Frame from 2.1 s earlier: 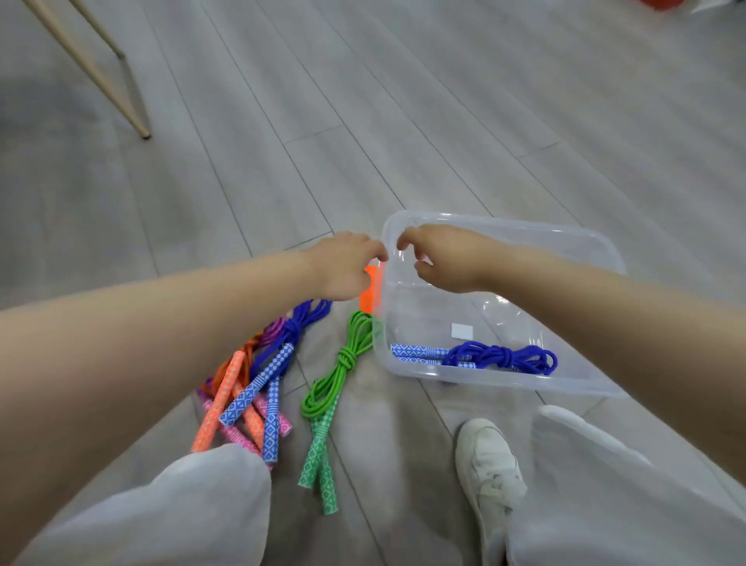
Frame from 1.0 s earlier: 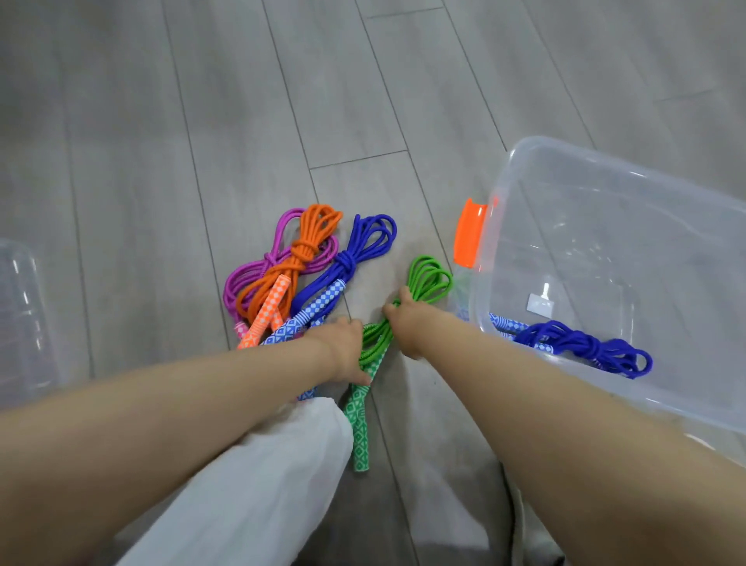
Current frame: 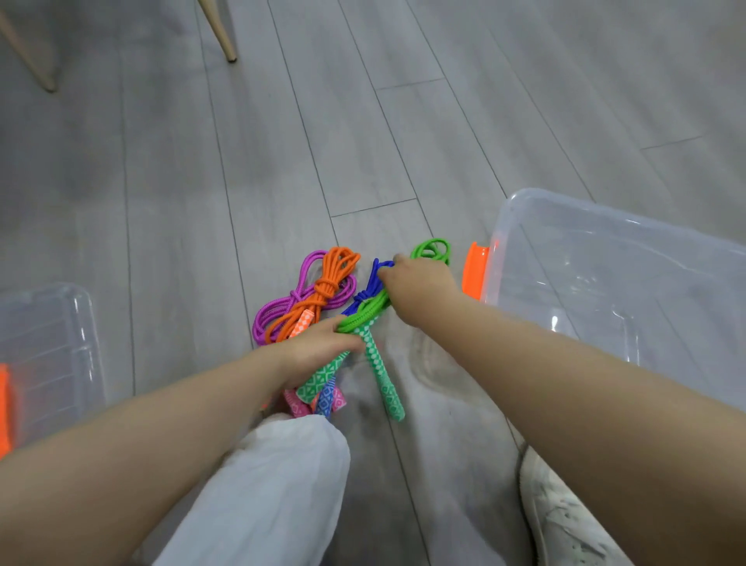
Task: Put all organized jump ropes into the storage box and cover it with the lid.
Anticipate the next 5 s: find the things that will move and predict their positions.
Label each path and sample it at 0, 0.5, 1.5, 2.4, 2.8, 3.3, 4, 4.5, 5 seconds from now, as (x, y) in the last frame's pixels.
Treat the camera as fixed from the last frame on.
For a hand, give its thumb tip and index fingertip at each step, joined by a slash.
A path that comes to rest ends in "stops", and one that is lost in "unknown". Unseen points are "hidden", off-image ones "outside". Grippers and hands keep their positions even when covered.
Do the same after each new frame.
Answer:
green jump rope: (371, 310) (464, 244) (589, 329) (572, 335) stops
orange jump rope: (315, 301) (315, 301) (315, 301) (315, 301) (315, 301) (315, 301) (309, 304) (317, 303) (343, 279)
left hand: (367, 353)/(369, 342) (436, 286)/(409, 258) (526, 327)/(550, 301) (504, 336)/(525, 307) (574, 298)/(596, 253) (370, 254)/(371, 212) (321, 333)/(295, 294) (312, 334)/(309, 302) (342, 310)/(339, 281)
right hand: (398, 283)/(388, 267) (497, 220)/(490, 204) (621, 350)/(638, 330) (619, 367)/(604, 357) (623, 310)/(600, 279) (456, 258)/(431, 226) (358, 289)/(325, 252) (327, 294)/(319, 279) (375, 265)/(374, 266)

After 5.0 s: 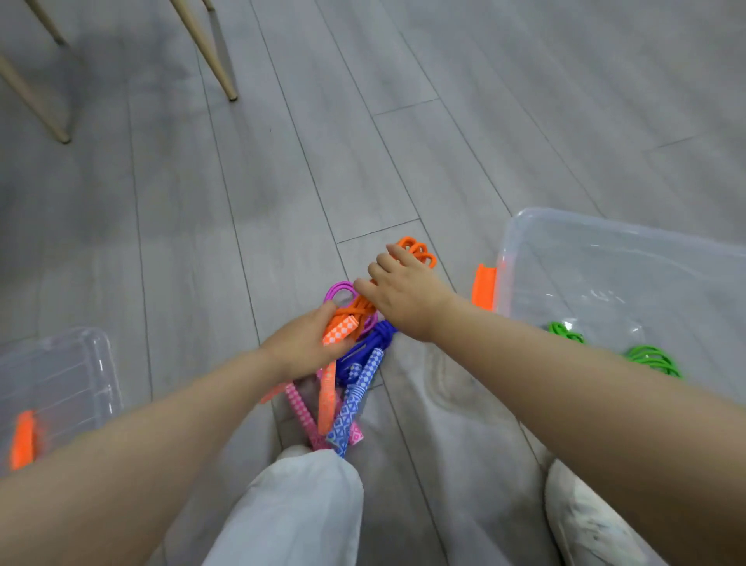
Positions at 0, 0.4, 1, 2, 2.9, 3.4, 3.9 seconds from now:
orange jump rope: (353, 315) (468, 243) (677, 289) (588, 311) stops
purple jump rope with pink handles: (301, 403) (301, 403) (301, 403) (301, 403) (301, 403) (301, 403) (315, 330)
left hand: (353, 341)/(349, 312) (443, 289)/(436, 256) (605, 290)/(628, 258) (550, 330)/(536, 289) (543, 264)/(576, 214) (328, 288)/(332, 241) (320, 344)/(288, 328)
right hand: (383, 296)/(382, 295) (522, 239)/(503, 210) (709, 305)/(705, 275) (629, 323)/(622, 314) (643, 251)/(598, 224) (417, 269)/(392, 240) (362, 335)/(339, 303)

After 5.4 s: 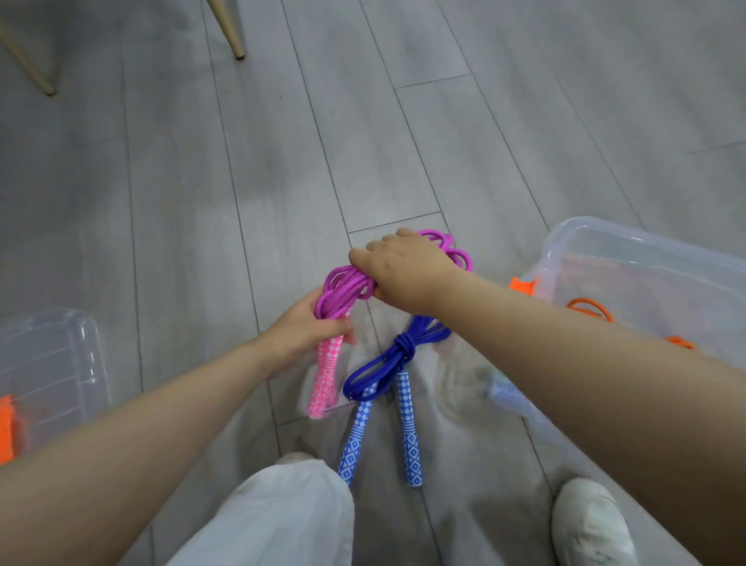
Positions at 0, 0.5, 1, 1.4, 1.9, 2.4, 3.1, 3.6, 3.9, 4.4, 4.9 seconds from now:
purple jump rope with pink handles: (356, 284) (634, 311) outside (727, 445) (736, 461) (665, 438) stops
blue jump rope: (390, 362) (390, 362) (390, 362) (390, 362) (390, 362) (390, 362) (390, 362) (401, 362) (403, 358) (380, 341) (377, 323)
left hand: (351, 329)/(353, 300) (511, 333)/(507, 311) (627, 387)/(634, 362) (597, 416)/(585, 389) (584, 411)/(593, 425) (614, 375)/(616, 382) (407, 341)/(390, 312) (421, 381)/(382, 349) (409, 385)/(391, 342) (356, 364)/(350, 311) (344, 343)/(340, 293)
right hand: (364, 272)/(361, 259) (610, 322)/(614, 292) (713, 413)/(710, 395) (663, 441)/(662, 421) (678, 437)/(654, 428) (684, 391)/(655, 381) (462, 307)/(445, 296) (409, 351)/(393, 325) (414, 338)/(408, 323) (419, 349)/(414, 335) (421, 325)/(412, 308)

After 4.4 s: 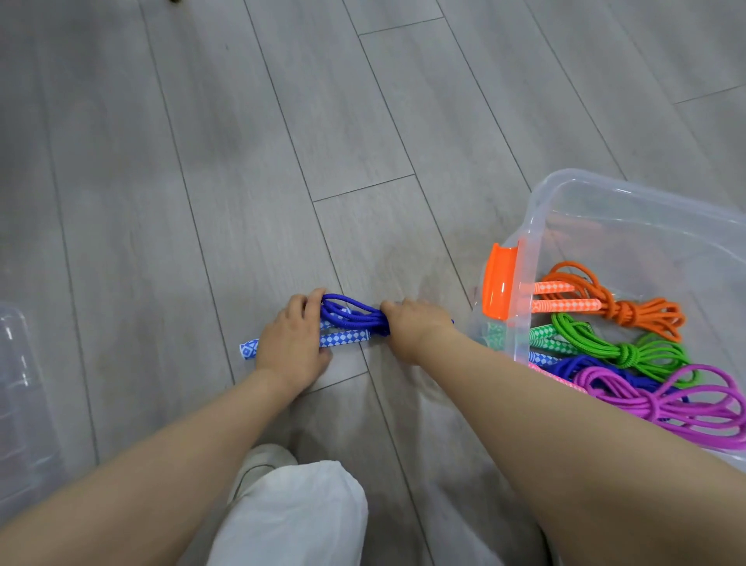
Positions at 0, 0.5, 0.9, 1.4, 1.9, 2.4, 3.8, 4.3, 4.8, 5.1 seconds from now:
blue jump rope: (353, 320) (346, 298) (379, 223) (561, 194) (577, 294) (539, 306) (551, 306) (568, 301) stops
left hand: (327, 346)/(318, 288) (311, 324)/(303, 269) (330, 253)/(328, 180) (576, 214)/(596, 127) (630, 326)/(609, 295) (535, 319)/(543, 297) (589, 347)/(599, 308) (511, 267)/(531, 218) (229, 349)/(228, 308) (148, 385)/(123, 346)
right hand: (395, 326)/(390, 312) (395, 301)/(384, 282) (452, 231)/(436, 200) (736, 243)/(718, 187) (704, 345)/(692, 312) (652, 347)/(647, 310) (742, 368)/(716, 316) (701, 313)/(656, 244) (330, 322)/(312, 280) (268, 344)/(262, 312)

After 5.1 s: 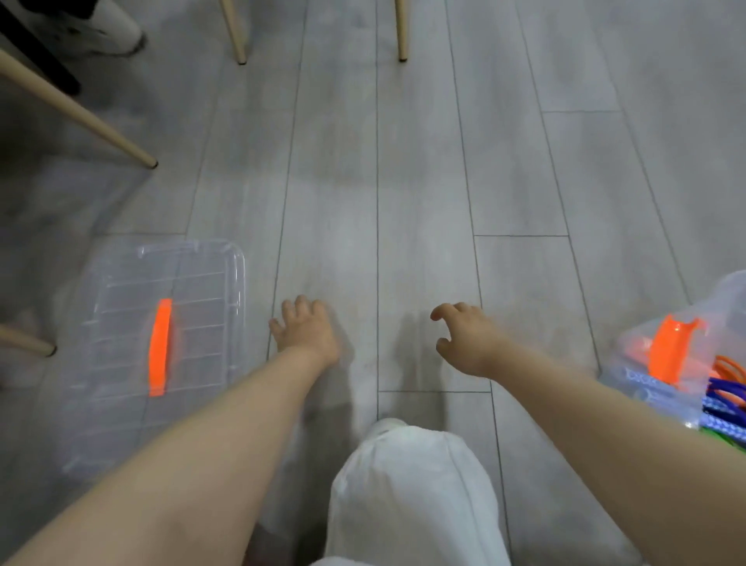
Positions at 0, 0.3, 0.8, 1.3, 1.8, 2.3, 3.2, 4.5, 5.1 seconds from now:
clear lid with orange handle: (159, 347) (159, 347) (218, 321) (382, 291) (414, 301) (417, 301) (501, 267) outside outside
left hand: (328, 337)/(314, 302) (276, 333)/(246, 293) (293, 342)/(308, 306) (393, 380)/(400, 386) (356, 334)/(361, 298) (316, 331)/(319, 293) (354, 288)/(337, 252) (709, 415)/(721, 360) (722, 404)/(727, 353)
right hand: (440, 336)/(434, 310) (420, 345)/(416, 321) (419, 347)/(418, 324) (476, 328)/(474, 292) (507, 353)/(518, 312) (515, 357)/(523, 328) (642, 340)/(627, 300) outside outside

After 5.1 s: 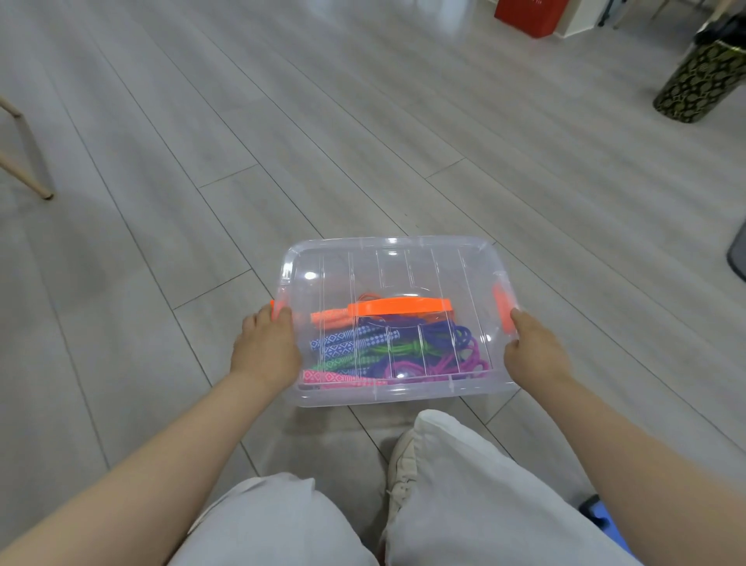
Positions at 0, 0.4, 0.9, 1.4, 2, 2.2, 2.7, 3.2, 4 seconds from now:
left hand: (286, 345)/(283, 310) (419, 366)/(423, 300) (453, 392)/(465, 324) (454, 392)/(465, 325) (406, 335)/(408, 291) (310, 317)/(296, 274) (290, 330)/(292, 324) (288, 322)/(286, 327) (333, 319)/(334, 277)
right hand: (521, 343)/(513, 318) (510, 327)/(536, 307) (509, 333)/(518, 316) (511, 333)/(510, 305) (418, 319)/(421, 284) (369, 325)/(373, 299) (361, 328)/(363, 298) (361, 329)/(362, 297) (404, 324)/(420, 293)

